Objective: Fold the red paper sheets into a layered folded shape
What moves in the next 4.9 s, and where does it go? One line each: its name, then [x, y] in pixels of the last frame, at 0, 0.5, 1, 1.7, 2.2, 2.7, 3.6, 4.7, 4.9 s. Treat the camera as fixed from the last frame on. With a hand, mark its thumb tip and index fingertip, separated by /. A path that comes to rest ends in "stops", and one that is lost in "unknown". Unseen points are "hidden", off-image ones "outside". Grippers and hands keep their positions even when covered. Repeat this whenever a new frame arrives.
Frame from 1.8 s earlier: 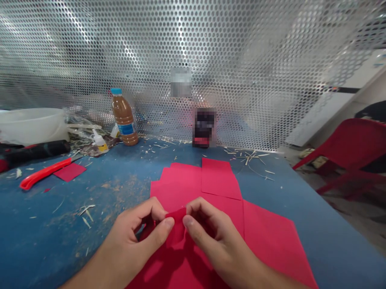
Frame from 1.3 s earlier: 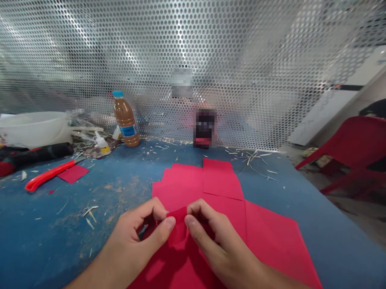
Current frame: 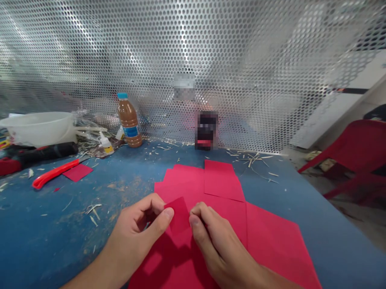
small folded red paper piece: [177, 214] [174, 209] [181, 212] [180, 244] [179, 257] [180, 258] [184, 230] [188, 247] [188, 248]
left hand: [171, 207]/[163, 224] [174, 204]/[160, 220] [168, 211]/[166, 216] [166, 243]/[177, 247] [177, 242]/[176, 246] [177, 246]/[177, 249] [155, 213]/[153, 215] [180, 251]/[180, 269] [180, 250]/[179, 272]
right hand: [191, 215]/[194, 233] [194, 212]/[194, 229] [196, 215]/[195, 226] [191, 243]/[193, 257] [191, 249]/[196, 269] [197, 255]/[203, 278] [202, 235]/[212, 246] [198, 260]/[185, 267] [179, 267]/[171, 256]

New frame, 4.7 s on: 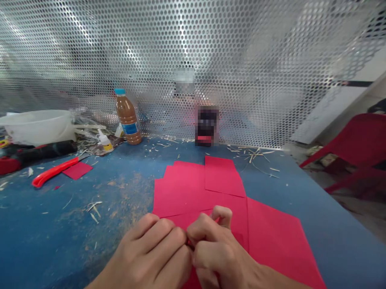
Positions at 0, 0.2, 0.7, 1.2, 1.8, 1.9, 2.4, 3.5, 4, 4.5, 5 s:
small folded red paper piece: [189, 243] [189, 244] [186, 224] [180, 218] [180, 215] [179, 211] [183, 211] [182, 219] [180, 235] [179, 230] [183, 217]
left hand: [181, 247]/[181, 264] [180, 246]/[179, 267] [170, 219]/[175, 233] [172, 216]/[177, 208] [173, 204]/[178, 215] [173, 201]/[175, 214] [171, 223]/[183, 212] [174, 219]/[181, 222] [170, 233]/[183, 207] [165, 232]/[180, 218] [168, 219]/[174, 216]
right hand: [198, 255]/[186, 263] [180, 263]/[172, 252] [209, 231]/[207, 223] [191, 216]/[200, 231] [185, 218]/[206, 235] [185, 217]/[201, 231] [191, 216]/[192, 223] [194, 216]/[191, 217] [195, 236]/[186, 245] [202, 231]/[194, 244] [199, 215]/[200, 227]

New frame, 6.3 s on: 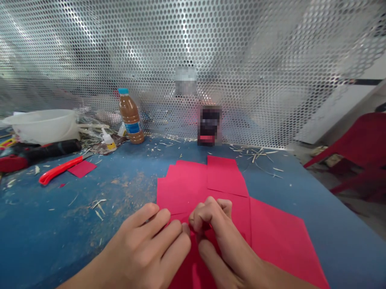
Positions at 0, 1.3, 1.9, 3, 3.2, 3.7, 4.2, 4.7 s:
small folded red paper piece: [192, 233] [193, 225] [183, 225] [189, 228] stops
left hand: [182, 239]/[180, 245] [185, 224]/[188, 226] [180, 219]/[178, 226] [182, 225]/[185, 234] [182, 226]/[186, 233] [184, 225]/[189, 232] [184, 225]/[188, 232] [184, 219]/[185, 224]
right hand: [204, 237]/[196, 239] [183, 230]/[215, 236] [190, 219]/[191, 229] [195, 226]/[195, 234] [194, 226]/[195, 234] [195, 224]/[196, 234] [194, 222]/[193, 230] [195, 219]/[193, 228]

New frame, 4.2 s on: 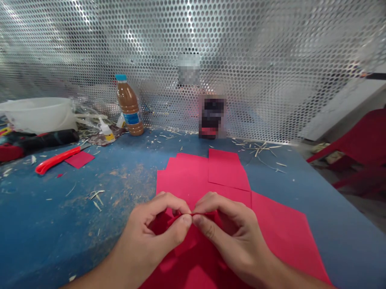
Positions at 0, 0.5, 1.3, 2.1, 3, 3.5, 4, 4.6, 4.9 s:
small folded red paper piece: [192, 218] [191, 220] [188, 204] [178, 200] [176, 191] stops
left hand: [184, 217]/[188, 224] [184, 212]/[185, 216] [181, 195]/[177, 208] [164, 205]/[174, 205] [170, 200]/[175, 194] [172, 204]/[175, 193] [174, 214]/[177, 191] [174, 219]/[175, 190] [172, 217]/[175, 195]
right hand: [195, 215]/[194, 223] [196, 211]/[194, 221] [192, 195]/[194, 207] [190, 215]/[179, 200] [190, 216]/[180, 188] [184, 222]/[179, 189] [183, 223]/[180, 189] [189, 225]/[180, 190] [189, 225]/[179, 191]

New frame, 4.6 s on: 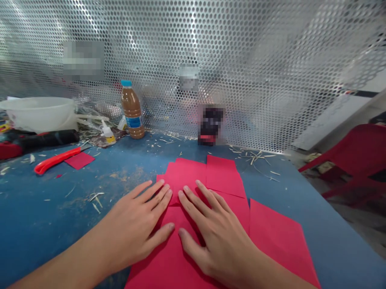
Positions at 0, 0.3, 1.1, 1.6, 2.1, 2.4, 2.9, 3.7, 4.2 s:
small folded red paper piece: [175, 196] [175, 194] [172, 195] [164, 195] [167, 209] [175, 203] [175, 205] [210, 178] [210, 178]
left hand: [173, 222]/[175, 194] [171, 221]/[175, 199] [172, 232]/[169, 201] [156, 205]/[155, 194] [166, 194]/[164, 200] [175, 200]/[174, 188] [173, 191]/[171, 197] [170, 207]/[172, 181] [171, 207]/[166, 175]
right hand: [186, 229]/[180, 194] [187, 229]/[178, 195] [185, 230]/[177, 197] [189, 224]/[181, 188] [193, 224]/[183, 192] [199, 222]/[186, 187] [193, 219]/[189, 188] [211, 175]/[217, 192] [212, 176]/[221, 195]

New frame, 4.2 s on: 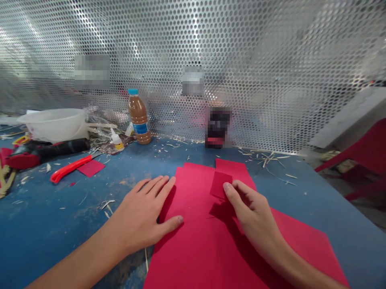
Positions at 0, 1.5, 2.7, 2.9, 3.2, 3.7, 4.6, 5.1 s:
small folded red paper piece: [221, 185] [235, 174] [227, 185] [229, 196] [231, 213] [231, 213] [204, 219] [188, 222]
large red paper sheet: [188, 201] [186, 202] [181, 208] stops
left hand: [182, 216]/[175, 182] [175, 217]/[166, 197] [208, 276]/outside unknown
right hand: [224, 183]/[235, 203] [240, 169]/[244, 186] [228, 180]/[244, 195] [229, 191]/[248, 205] [236, 202]/[238, 204] [253, 206]/[252, 215] [219, 247]/[227, 236] [217, 238]/[216, 209]

